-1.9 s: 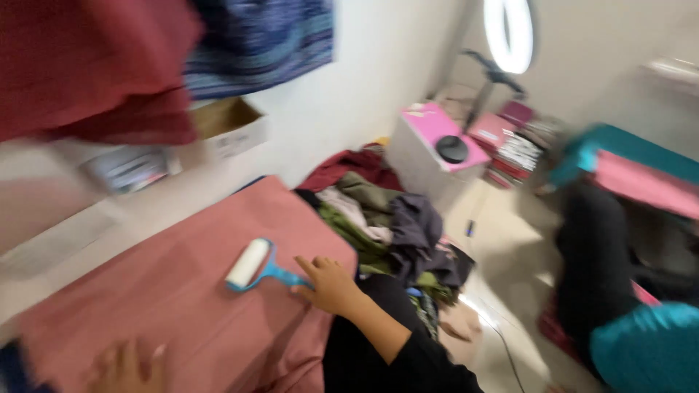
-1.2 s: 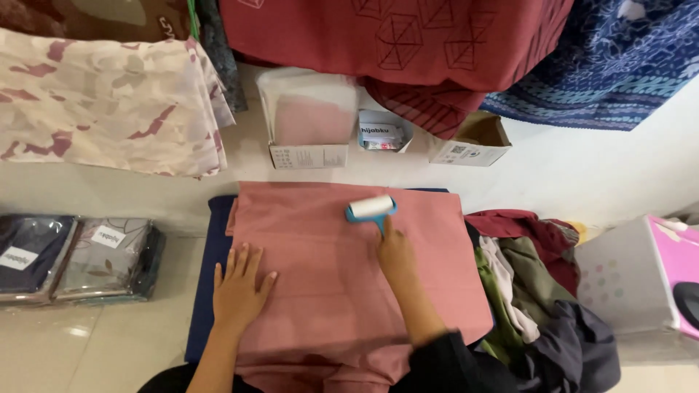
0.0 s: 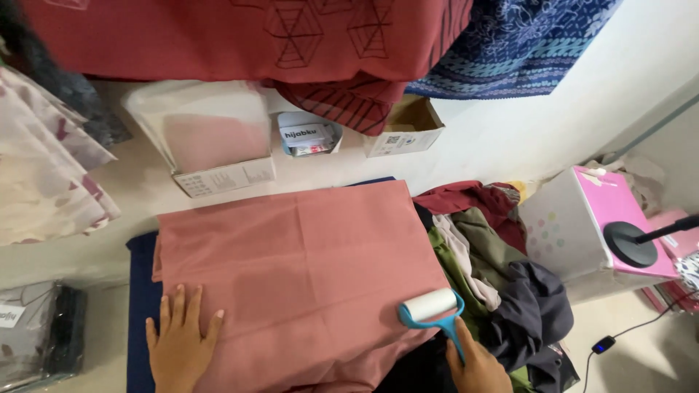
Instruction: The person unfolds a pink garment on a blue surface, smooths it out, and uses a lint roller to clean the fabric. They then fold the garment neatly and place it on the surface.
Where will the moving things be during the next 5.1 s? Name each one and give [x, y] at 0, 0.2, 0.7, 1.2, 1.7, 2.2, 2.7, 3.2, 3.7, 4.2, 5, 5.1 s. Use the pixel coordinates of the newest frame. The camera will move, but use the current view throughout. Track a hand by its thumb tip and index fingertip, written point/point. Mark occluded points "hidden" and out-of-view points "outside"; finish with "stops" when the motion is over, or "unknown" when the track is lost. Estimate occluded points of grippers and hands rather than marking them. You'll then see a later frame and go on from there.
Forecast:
blue lint roller: [435, 313] [424, 256] [366, 253] [193, 271] [380, 302] [278, 218] [396, 330] [357, 201] [446, 313] [412, 193] [436, 126] [428, 139]
left hand: [221, 320]/[195, 289] [220, 318]/[194, 290] [197, 320]/[177, 295] [175, 322]/[167, 302] [187, 310]/[171, 293] [230, 289]/[214, 263] [233, 293]/[213, 266] [226, 298]/[206, 271] [231, 300]/[211, 271] [229, 301]/[208, 272] [157, 325]/[140, 315] [155, 341]/[140, 339]
right hand: [451, 349]/[461, 321] [435, 283]/[445, 261] [390, 280]/[379, 248] [217, 277]/[196, 268] [407, 322]/[389, 302] [290, 239]/[285, 219] [415, 369]/[412, 338] [368, 218]/[369, 200] [461, 349]/[462, 318] [429, 204]/[431, 194] [459, 105]/[450, 110] [496, 111]/[480, 117]

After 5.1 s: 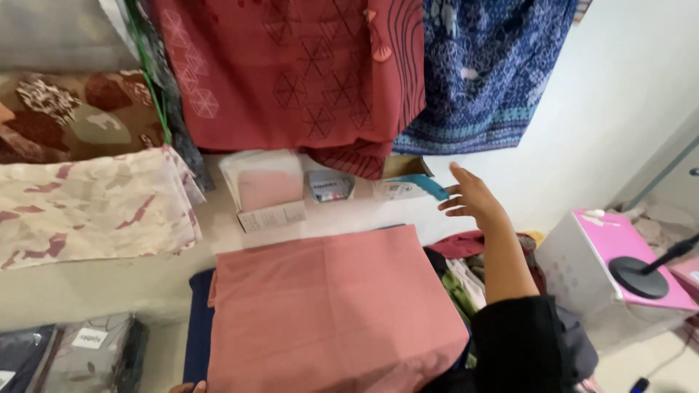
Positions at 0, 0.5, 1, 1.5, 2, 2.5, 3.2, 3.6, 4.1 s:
pink garment: [333, 317] [323, 341] [332, 349] [339, 347] [332, 314] [322, 307] [316, 317] [316, 330] [319, 328]
left hand: [197, 367]/[185, 367] outside outside [167, 374]/[178, 371] [189, 252]/[187, 255] [219, 275]/[214, 278] [211, 283]/[204, 284] [177, 367]/[162, 388] outside
right hand: [454, 163]/[450, 170] [462, 364]/[463, 370] [463, 368]/[462, 368] [483, 289]/[481, 293] [433, 210]/[435, 214] [407, 234]/[410, 236] [405, 241]/[408, 243] [485, 307]/[480, 306] [437, 355]/[439, 363]

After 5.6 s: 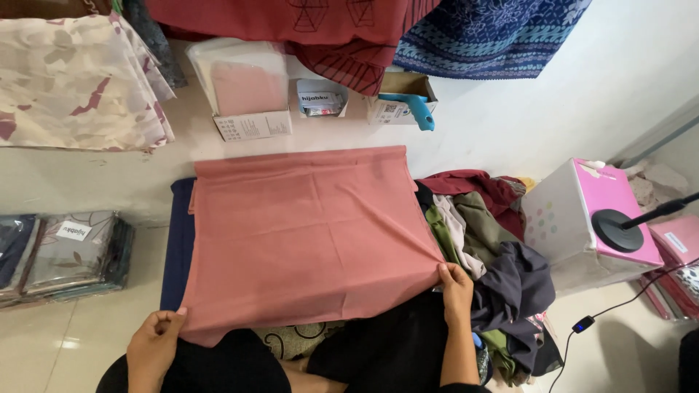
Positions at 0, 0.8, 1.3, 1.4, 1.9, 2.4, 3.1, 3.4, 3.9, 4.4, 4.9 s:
blue lint roller: [414, 105] [414, 105] [414, 105] [414, 105] [439, 92] [220, 241] [333, 261] [263, 195] [322, 249] [310, 185] [358, 253]
pink garment: [308, 242] [309, 238] [305, 220] stops
left hand: [180, 312]/[181, 326] [232, 264]/[223, 234] [223, 263]/[208, 232] [218, 263]/[203, 234] [187, 258]/[182, 249] [192, 257]/[193, 246] [217, 240]/[215, 224] [236, 239]/[226, 219] [234, 238]/[220, 216] [236, 240]/[222, 219] [237, 243]/[224, 222]
right hand: [444, 266]/[437, 269] [395, 219]/[405, 200] [449, 151]/[444, 150] [439, 107]/[440, 101] [452, 137]/[463, 105] [241, 246]/[235, 237] [352, 280]/[345, 259] [277, 213]/[270, 194] [337, 272]/[328, 245] [317, 201]/[316, 183] [369, 278]/[367, 254]

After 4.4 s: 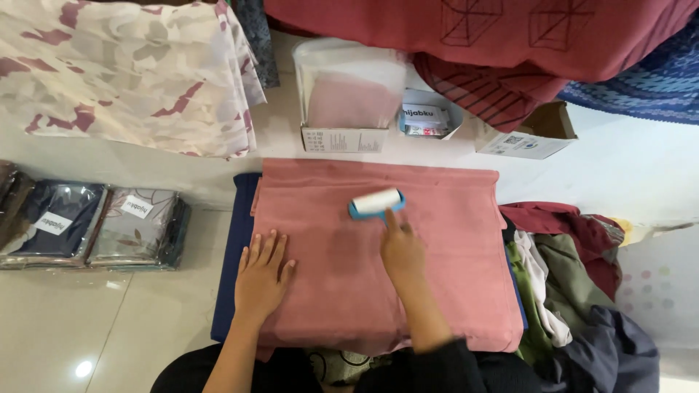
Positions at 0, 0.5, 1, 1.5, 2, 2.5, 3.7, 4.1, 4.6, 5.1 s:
blue lint roller: [379, 209] [422, 298] [433, 218] [461, 295] [474, 226] [490, 266] [537, 139] [547, 153] stops
pink garment: [382, 257] [382, 257] [382, 257] [382, 257] [382, 257] [382, 257] [382, 257] [372, 277] stops
left hand: [294, 263]/[282, 236] [294, 267]/[283, 239] [292, 272]/[281, 243] [290, 273]/[281, 244] [288, 275]/[278, 244] [289, 275]/[278, 245] [280, 267]/[270, 236] [238, 274]/[236, 265] [249, 307]/[239, 308] [249, 312]/[229, 304]
right hand: [386, 233]/[388, 211] [436, 337]/[438, 310] [437, 242]/[444, 223] [471, 339]/[479, 309] [478, 251]/[485, 230] [498, 300]/[507, 276] [553, 128]/[542, 123] [526, 304]/[523, 300] [507, 323]/[509, 325] [511, 323]/[520, 317]

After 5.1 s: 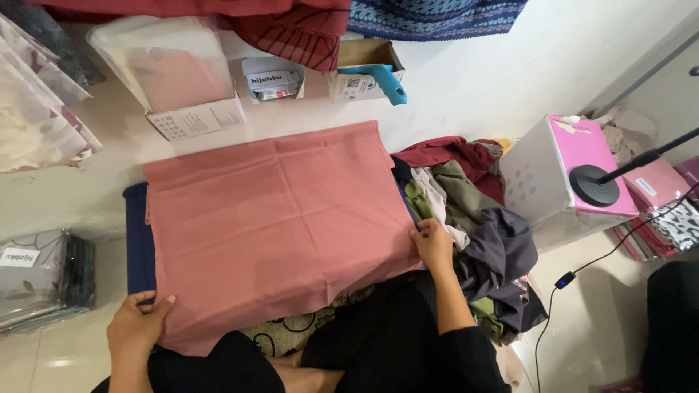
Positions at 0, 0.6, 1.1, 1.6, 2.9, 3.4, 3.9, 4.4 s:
pink garment: [280, 231] [283, 231] [277, 215] [277, 210] [275, 209] [273, 208] [269, 202] [269, 202]
left hand: [171, 301]/[151, 302] [160, 293]/[160, 303] [143, 223]/[133, 227] [166, 225]/[149, 229] [175, 301]/[162, 287] [174, 294]/[160, 275] [214, 274]/[198, 246] [218, 272]/[197, 241]
right hand: [413, 234]/[420, 227] [417, 227]/[418, 227] [396, 164]/[398, 162] [386, 171]/[390, 171] [411, 221]/[415, 224] [396, 219]/[397, 204] [382, 208]/[392, 184] [373, 68]/[398, 53]

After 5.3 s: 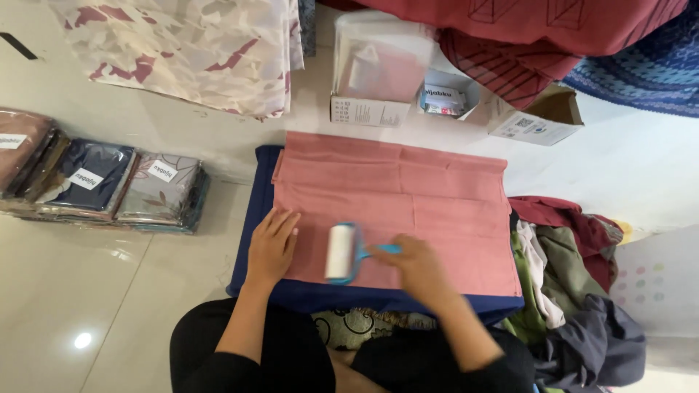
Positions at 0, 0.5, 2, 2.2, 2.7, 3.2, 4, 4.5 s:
blue lint roller: [352, 253] [326, 248] [467, 248] [374, 226] [462, 226] [500, 239] [495, 226] [528, 298]
left hand: [296, 227]/[300, 215] [283, 241]/[275, 243] [303, 242]/[302, 216] [314, 237]/[312, 212] [319, 240]/[316, 213] stops
right hand: [393, 256]/[373, 256] [373, 257]/[343, 245] [503, 263]/[486, 248] [398, 228]/[385, 220] [491, 231]/[477, 222] [539, 257]/[523, 243] [501, 254]/[508, 232] [539, 338]/[546, 309]

